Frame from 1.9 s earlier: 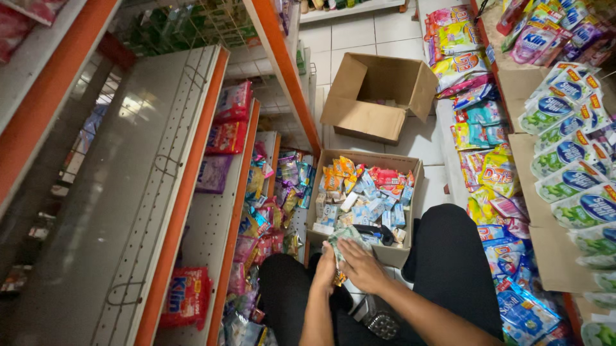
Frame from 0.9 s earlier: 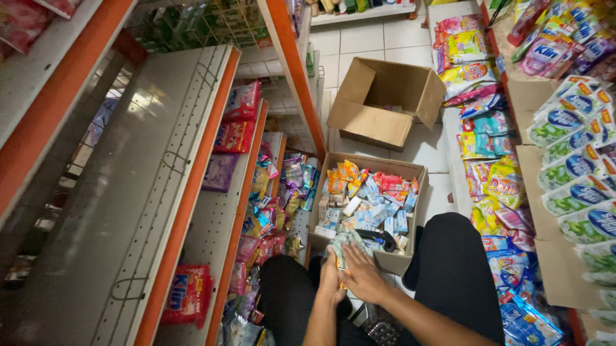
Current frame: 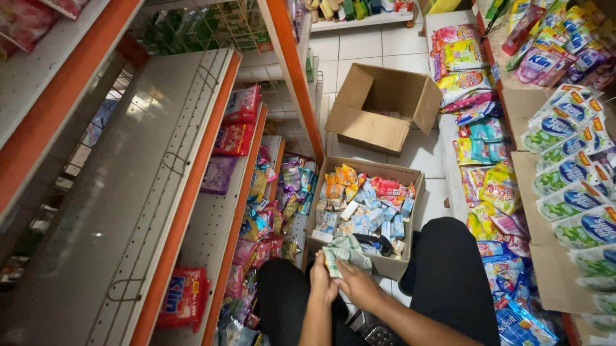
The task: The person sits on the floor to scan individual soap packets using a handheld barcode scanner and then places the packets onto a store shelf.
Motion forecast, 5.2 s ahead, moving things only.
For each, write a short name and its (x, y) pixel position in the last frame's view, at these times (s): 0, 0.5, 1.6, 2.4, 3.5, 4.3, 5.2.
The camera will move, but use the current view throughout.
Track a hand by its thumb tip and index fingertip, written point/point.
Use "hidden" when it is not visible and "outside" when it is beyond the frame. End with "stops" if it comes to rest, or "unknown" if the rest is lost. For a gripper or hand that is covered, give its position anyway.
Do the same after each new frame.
orange Jelita soap packet: (338, 265) (338, 254) (322, 257) (317, 260) (344, 279) (340, 312) (315, 298)
green checkered cloth: (346, 255) (358, 264) (353, 257) (343, 256) (354, 261) (326, 281) (336, 286)
left hand: (319, 249)/(331, 248) (329, 249)/(331, 244) (329, 256)/(332, 251) (325, 254)/(333, 258) (336, 262)/(349, 273) (329, 281)/(347, 290) (298, 285)/(320, 288)
right hand: (336, 281)/(337, 260) (352, 259)/(361, 262) (339, 289)/(345, 262) (333, 288)/(334, 266) (345, 283)/(347, 262) (335, 299)/(333, 282) (325, 326)/(323, 306)

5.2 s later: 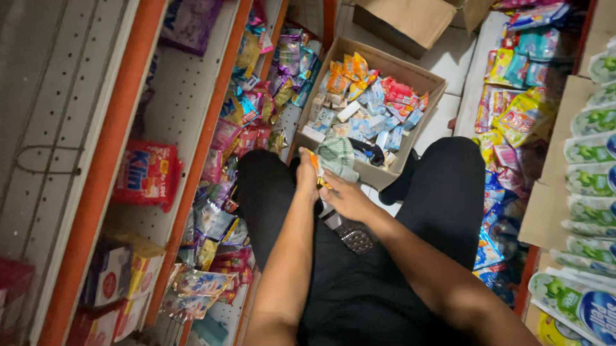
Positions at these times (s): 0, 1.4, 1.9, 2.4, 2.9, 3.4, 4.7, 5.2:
orange Jelita soap packet: (316, 166) (335, 162) (307, 142) (317, 135) (322, 137) (324, 140) (322, 137) (328, 136)
green checkered cloth: (337, 158) (343, 186) (342, 149) (321, 132) stops
black handheld barcode scanner: (367, 150) (367, 150) (367, 150) (367, 150) (353, 103) (355, 106) (354, 121) (360, 115)
left hand: (301, 151)/(322, 158) (326, 154)/(327, 157) (304, 141)/(301, 145) (318, 131)/(314, 137) (321, 135)/(315, 139) (324, 137)/(318, 140) (322, 137)/(317, 141) (312, 134)/(318, 137)
right hand: (324, 194)/(324, 175) (340, 174)/(344, 168) (360, 115)/(356, 113) (359, 129)/(361, 135) (348, 117)/(358, 115) (352, 114)/(358, 118) (338, 128)/(350, 141) (359, 140)/(357, 140)

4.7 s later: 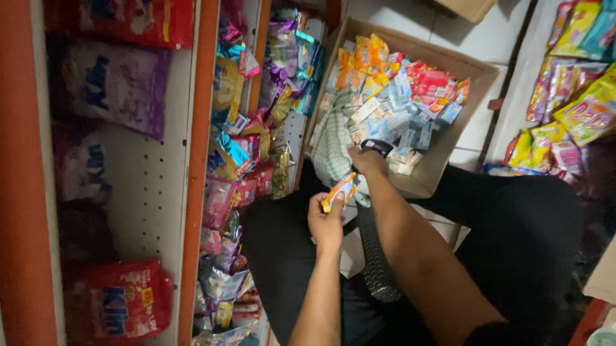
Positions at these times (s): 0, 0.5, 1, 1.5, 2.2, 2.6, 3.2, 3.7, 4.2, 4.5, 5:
orange Jelita soap packet: (339, 192) (346, 191) (367, 210) (331, 210) (321, 212) (320, 211) (332, 206) (321, 225) (289, 245) (284, 266) outside
black handheld barcode scanner: (373, 151) (386, 156) (409, 189) (398, 196) (367, 224) (398, 187) (412, 205) hidden hidden hidden hidden
left hand: (339, 194)/(333, 196) (326, 196)/(334, 194) (356, 234)/(358, 221) (328, 233)/(316, 214) (322, 230)/(311, 215) (310, 231)/(309, 217) (317, 225)/(311, 214) (316, 236)/(322, 223) (297, 266)/(288, 255) (287, 293)/(276, 284) outside
right hand: (351, 150)/(367, 161) (385, 178)/(381, 175) (399, 235)/(379, 212) (402, 247)/(390, 223) (383, 255)/(383, 233) (384, 204)/(396, 198) (341, 208)/(342, 204) (336, 217)/(336, 203) (300, 236)/(298, 236) (296, 267)/(294, 264) outside

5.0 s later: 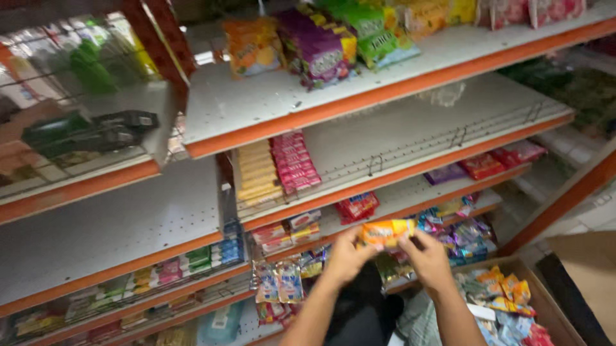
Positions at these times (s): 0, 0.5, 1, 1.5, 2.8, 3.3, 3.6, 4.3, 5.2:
orange Jelita soap packet: (387, 233) (213, 59) (246, 57) (244, 45) (246, 45) (285, 50) hidden hidden hidden
green checkered cloth: (420, 317) (420, 317) (420, 317) (420, 317) (420, 317) (420, 317) (420, 317) (420, 317) (576, 271)
left hand: (381, 245)/(376, 229) (212, 74)/(203, 60) (234, 74)/(233, 52) (239, 66)/(229, 24) (227, 57)/(218, 43) (433, 221)/(428, 219) (530, 318)/(524, 316) (574, 314)/(574, 320) (574, 302)/(569, 304)
right hand: (401, 240)/(397, 235) (233, 48)/(240, 28) (232, 90)/(235, 76) (234, 74)/(245, 59) (234, 69)/(231, 58) (451, 237)/(446, 237) outside outside (597, 296)/(603, 295)

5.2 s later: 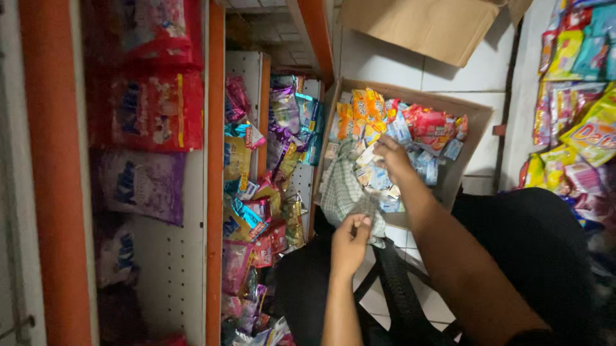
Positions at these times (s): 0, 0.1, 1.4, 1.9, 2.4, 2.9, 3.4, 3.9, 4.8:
green checkered cloth: (344, 190) (341, 190) (369, 225) (371, 233) outside outside outside outside outside
orange Jelita soap packet: hidden hidden (344, 227) (339, 228) (388, 287) (381, 296) (391, 302) (391, 302) (393, 297)
left hand: (368, 220)/(367, 218) (367, 217)/(367, 216) (345, 227)/(336, 215) (338, 229)/(334, 218) (373, 292)/(380, 272) (368, 297)/(376, 282) (381, 303)/(386, 287) (384, 302)/(387, 286) (393, 304)/(390, 287)
right hand: (376, 146)/(379, 135) (376, 155)/(376, 145) (383, 234)/(368, 237) (390, 232)/(391, 233) (444, 267)/(431, 265) (423, 288)/(422, 278) (424, 296)/(439, 268) (426, 285)/(428, 271) (453, 269)/(449, 274)

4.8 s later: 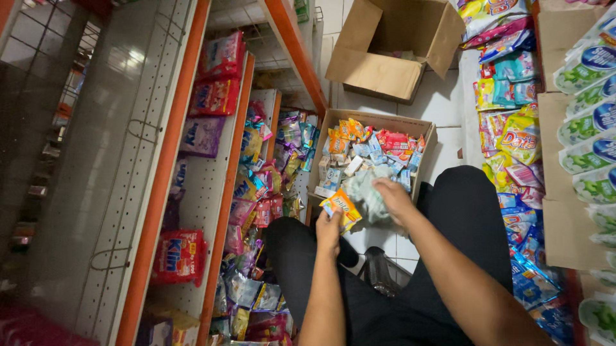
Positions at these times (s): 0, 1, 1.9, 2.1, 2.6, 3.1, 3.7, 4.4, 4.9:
green checkered cloth: (369, 193) (358, 209) (339, 216) (361, 206) (363, 234) (360, 221) (369, 225) (369, 219) (371, 217)
orange Jelita soap packet: (341, 210) (352, 226) (348, 229) (357, 217) (345, 218) (349, 219) (345, 216) (350, 216) (352, 216)
left hand: (340, 211)/(340, 205) (359, 237)/(355, 225) (343, 223)/(345, 223) (349, 221)/(348, 214) (343, 214)/(343, 209) (356, 227)/(352, 212) (345, 215)/(337, 209) (353, 219)/(347, 210) (355, 219)/(351, 208)
right hand: (374, 186)/(374, 192) (357, 209)/(359, 214) (345, 210)/(353, 215) (363, 194)/(368, 207) (355, 218)/(353, 215) (359, 205)/(355, 205) (361, 201)/(364, 206) (360, 194)/(357, 194) (363, 194)/(362, 198)

